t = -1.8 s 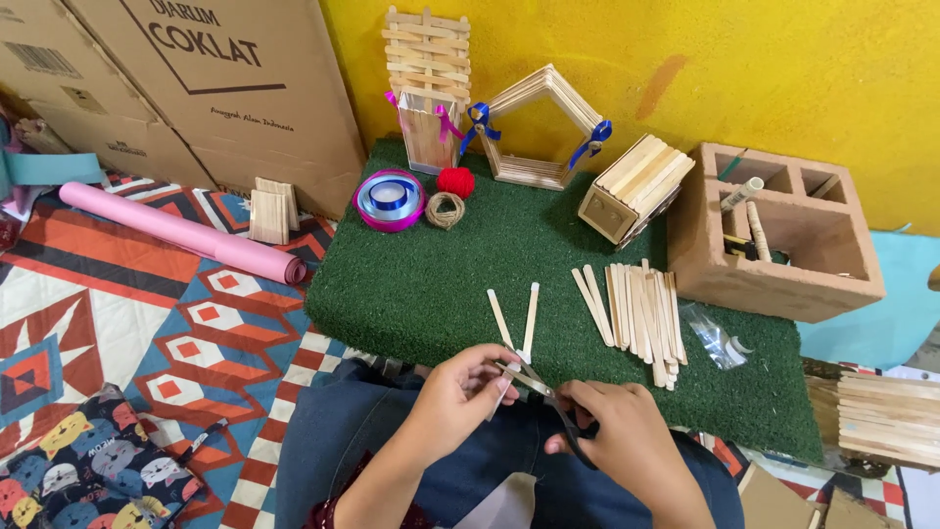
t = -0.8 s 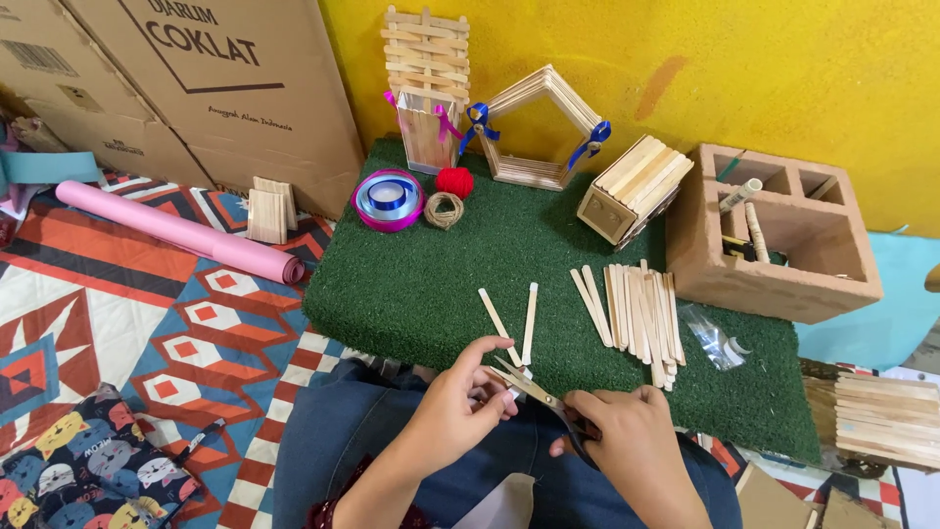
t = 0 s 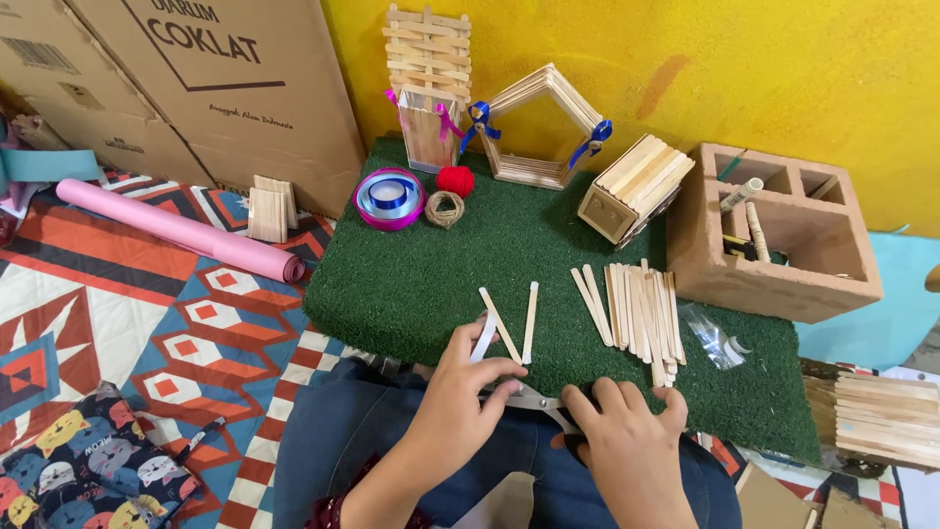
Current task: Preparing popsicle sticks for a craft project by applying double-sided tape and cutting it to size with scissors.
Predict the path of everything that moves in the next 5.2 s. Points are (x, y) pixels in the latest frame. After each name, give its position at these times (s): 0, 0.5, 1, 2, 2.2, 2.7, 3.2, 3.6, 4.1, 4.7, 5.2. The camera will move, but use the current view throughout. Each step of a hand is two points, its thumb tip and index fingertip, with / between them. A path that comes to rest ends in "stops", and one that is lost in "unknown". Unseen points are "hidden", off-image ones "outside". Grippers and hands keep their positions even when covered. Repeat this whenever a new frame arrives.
black-handled scissors: (549, 404) (600, 351) (569, 332) stops
roll of white double-sided tape: (483, 339) (452, 317) (487, 359) (470, 356) (446, 339) (461, 351) (459, 363) (457, 364) (452, 366) (412, 348) (413, 347)
wooden popsicle stick: (499, 325) (499, 325) (499, 325) (499, 325) (497, 321) (486, 348) (483, 361) (486, 377) (487, 393) (496, 297) (493, 295)
left hand: (516, 392)/(520, 382) (484, 358)/(491, 348) (473, 388)/(506, 347) (485, 380)/(463, 307) (453, 354)/(438, 301) (501, 367)/(510, 351) (494, 370)/(498, 360) (502, 382)/(505, 372) (501, 392)/(505, 384) (454, 355)/(445, 319) (453, 354)/(446, 319)
right hand: (566, 438)/(573, 395) (591, 397)/(625, 362) (580, 381)/(591, 353) (517, 363)/(520, 355) (513, 354)/(517, 330) (525, 374)/(535, 354) (534, 385)/(534, 381) (536, 385)/(538, 382) (532, 381)/(563, 361) (502, 338)/(506, 335) (533, 377)/(526, 341)

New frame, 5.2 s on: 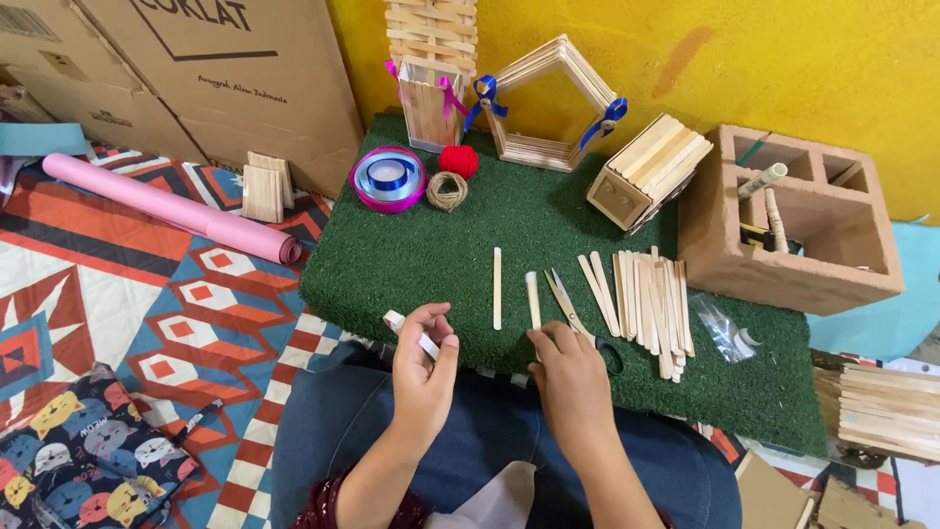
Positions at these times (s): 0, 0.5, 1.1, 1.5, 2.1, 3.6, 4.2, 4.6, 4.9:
black-handled scissors: (577, 323) (577, 323) (577, 323) (577, 323) (578, 319) (551, 408) (569, 398) (559, 417) (580, 386)
roll of white double-sided tape: (414, 336) (418, 338) (483, 355) (515, 385) (517, 380) (517, 382) (490, 362) (505, 355) (485, 324)
wooden popsicle stick: (533, 301) (490, 280) stops
left hand: (455, 344)/(448, 308) (458, 348)/(452, 310) (502, 407)/(496, 333) (516, 403)/(527, 380) (512, 381)/(522, 365) (513, 403)/(522, 352) (498, 363)/(512, 340) (527, 405)/(529, 403) (505, 372)/(507, 369)
right hand: (538, 368)/(532, 330) (492, 329)/(496, 311) (506, 386)/(513, 358) (528, 403)/(529, 389) (586, 367)/(595, 332) (547, 471)/(559, 432) (571, 438)/(585, 388) (601, 454)/(580, 405) (598, 427)/(606, 381)

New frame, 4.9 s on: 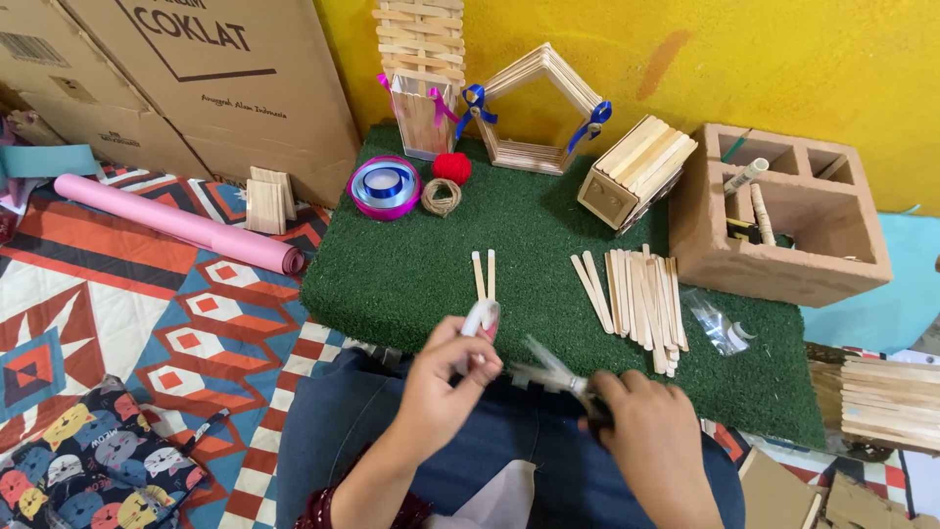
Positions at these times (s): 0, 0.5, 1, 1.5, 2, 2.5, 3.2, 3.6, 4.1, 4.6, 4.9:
black-handled scissors: (576, 386) (579, 324) (559, 311) stops
roll of white double-sided tape: (479, 325) (481, 353) (498, 363) (521, 388) (506, 385) (503, 381) (519, 367) hidden hidden hidden hidden
wooden popsicle stick: hidden hidden hidden hidden hidden hidden (504, 396) (513, 424) (515, 424) (523, 413) (516, 403)
left hand: (498, 370)/(500, 368) (495, 378)/(515, 361) (508, 393)/(529, 367) (527, 413)/(504, 331) (506, 386)/(522, 354) (503, 386)/(522, 353) (512, 384)/(529, 383) (529, 411)/(537, 430) (526, 417)/(532, 431) (521, 423)/(520, 430) (514, 414)/(514, 420)
right hand: (594, 426)/(602, 380) (583, 366)/(594, 357) (539, 376)/(542, 367) (559, 370)/(561, 363) (613, 323)/(619, 294) (617, 326)/(632, 300) (535, 425)/(536, 402) (550, 396)/(551, 392) (549, 397)/(549, 391) (548, 393)/(570, 379) (538, 383)/(548, 351)

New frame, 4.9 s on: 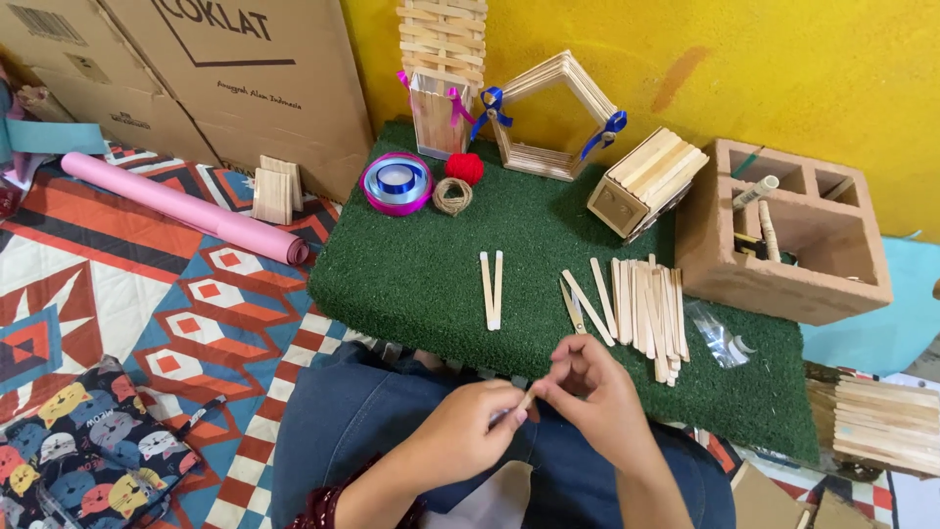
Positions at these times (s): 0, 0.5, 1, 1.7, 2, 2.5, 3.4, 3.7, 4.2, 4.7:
black-handled scissors: (576, 316) (576, 316) (576, 316) (576, 316) (583, 332) (593, 336) (547, 401) (551, 403) (592, 346) (557, 325)
roll of white double-sided tape: hidden (484, 356) (500, 369) (519, 394) (512, 387) (494, 386) (511, 405) (511, 407) (506, 386) (504, 389)
wooden popsicle stick: (521, 407) (534, 316) (522, 300) stops
left hand: (519, 418)/(519, 424) (491, 372)/(490, 323) (499, 401)/(507, 337) (519, 403)/(527, 393) (511, 390)/(524, 376) (497, 381)/(508, 355) (511, 409)/(525, 390) (512, 410)/(526, 390) (495, 390)/(511, 364) (499, 383)/(508, 354)
right hand: (543, 389)/(554, 357) (528, 353)/(533, 331) (531, 338)/(529, 329) (553, 384)/(570, 357) (586, 380)/(602, 352) (604, 384)/(595, 348) (556, 466)/(564, 416) (557, 469)/(570, 423) (583, 391)/(613, 357) (561, 374)/(562, 345)

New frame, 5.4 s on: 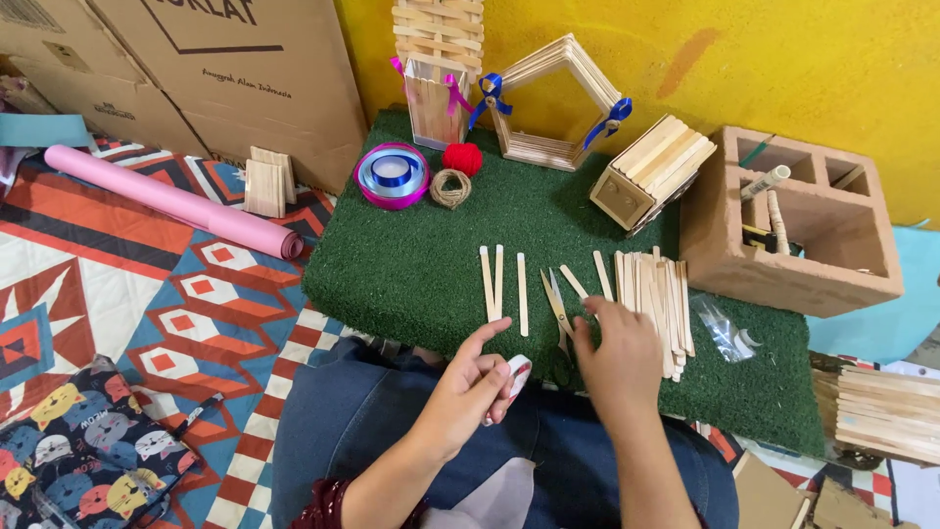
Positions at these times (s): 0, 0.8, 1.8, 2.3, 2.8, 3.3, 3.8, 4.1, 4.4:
roll of white double-sided tape: (510, 384) (515, 376) (469, 364) (501, 369) (497, 359) (497, 351) stops
wooden popsicle stick: (521, 294) (521, 294) (526, 291) (499, 367) (481, 370) (492, 392) (494, 400) stops
wooden popsicle stick: (577, 288) (515, 368) (470, 361) (507, 397) (476, 374) (479, 375) (486, 385) stops
left hand: (505, 373)/(509, 325) (515, 370)/(544, 358) (454, 346)/(475, 353) (508, 388)/(522, 365) (503, 372)/(503, 365) (518, 390)/(515, 384) (521, 396)/(517, 393) stops
right hand: (581, 329)/(587, 309) (548, 391)/(556, 386) (534, 331)/(537, 311) (553, 394)/(559, 366) (555, 389)/(554, 378) (546, 388)/(546, 386) stops

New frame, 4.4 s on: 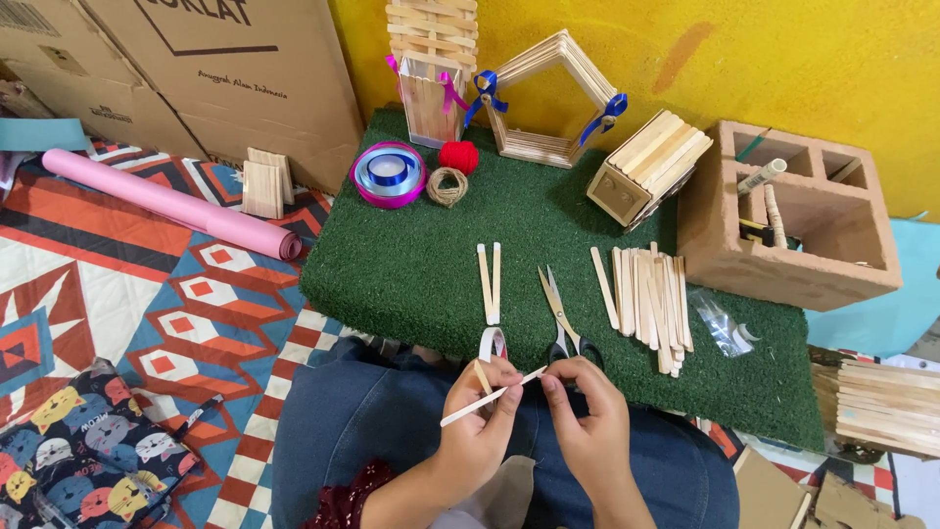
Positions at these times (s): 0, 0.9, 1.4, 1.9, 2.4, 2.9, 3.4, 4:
roll of white double-sided tape: (492, 348) (497, 351) (501, 372) (496, 372) (485, 365) (471, 348) (474, 354) (495, 356)
wooden popsicle stick: (492, 397) (496, 403) (484, 376) (483, 376) (524, 287) stops
wooden popsicle stick: (483, 381) (489, 382) (479, 379) (479, 378) (467, 369) (490, 360) (564, 323) (613, 316)
left hand: (520, 391)/(515, 388) (521, 524)/(517, 522) (508, 445)/(506, 440) (501, 375)/(503, 369) (477, 360)/(483, 353) (497, 369)/(518, 357) (492, 381)/(478, 325) (499, 388)/(499, 335)
right hand: (545, 383)/(543, 383) (530, 500)/(527, 496) (536, 435)/(529, 430) (541, 380)/(539, 360) (533, 329)/(542, 320) (506, 395)/(514, 364) (562, 354)/(566, 342) (569, 375)/(580, 340)

